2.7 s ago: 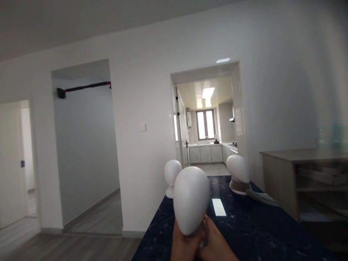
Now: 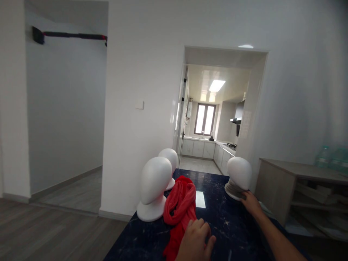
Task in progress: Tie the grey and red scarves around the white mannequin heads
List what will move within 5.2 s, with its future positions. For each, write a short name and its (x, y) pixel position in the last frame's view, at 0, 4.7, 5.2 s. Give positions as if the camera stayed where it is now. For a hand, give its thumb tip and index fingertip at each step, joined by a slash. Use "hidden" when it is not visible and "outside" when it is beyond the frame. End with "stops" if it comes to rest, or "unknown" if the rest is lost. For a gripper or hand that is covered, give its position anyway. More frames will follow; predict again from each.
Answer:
white mannequin head: (239, 176) hidden (126, 224)
grey scarf: (235, 191) outside outside
right hand: (243, 197)/(241, 196) outside outside

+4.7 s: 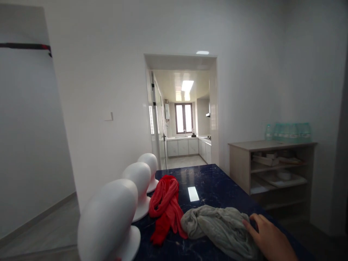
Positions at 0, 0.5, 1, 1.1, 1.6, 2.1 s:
grey scarf: (219, 226) (219, 224) (225, 210) (223, 210) (214, 194) (221, 186)
right hand: (244, 222)/(247, 224) (241, 210)/(241, 211) (228, 187)/(227, 186) (229, 185)/(228, 185) (232, 208)/(229, 209) unknown

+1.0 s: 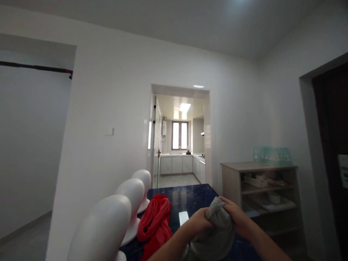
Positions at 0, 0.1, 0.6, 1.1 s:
grey scarf: (214, 231) (212, 230) (205, 213) (212, 205)
left hand: (215, 230)/(219, 216) (212, 220)/(214, 212) (199, 212)/(198, 204) (181, 201)/(183, 199)
right hand: (217, 205)/(216, 205) (218, 203)/(218, 204) (221, 227)/(218, 228) unknown

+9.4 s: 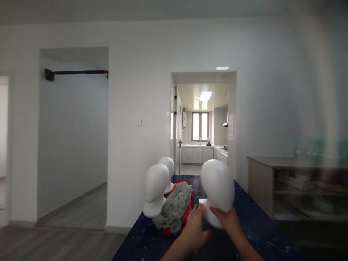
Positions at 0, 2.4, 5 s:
grey scarf: (175, 207) (180, 211) (202, 243)
left hand: (209, 237)/(203, 206) (173, 236)/(174, 234) (160, 225)/(158, 228)
right hand: (212, 206)/(218, 200) (190, 243)/(187, 233) (253, 233)/(254, 240)

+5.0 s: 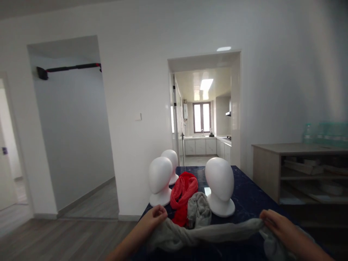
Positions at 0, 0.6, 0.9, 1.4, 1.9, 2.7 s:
grey scarf: (209, 231) (214, 239) (216, 211) (211, 178) (226, 162) (249, 138)
left hand: (167, 215)/(165, 218) outside/(214, 226) (217, 224)/(221, 221) (216, 145)/(227, 147) (190, 100)/(200, 94) (180, 117)/(186, 116)
right hand: (261, 220)/(262, 226) (220, 247)/(211, 237) (218, 205)/(217, 210) (197, 191)/(192, 184) (217, 157)/(219, 158) (275, 150)/(267, 149)

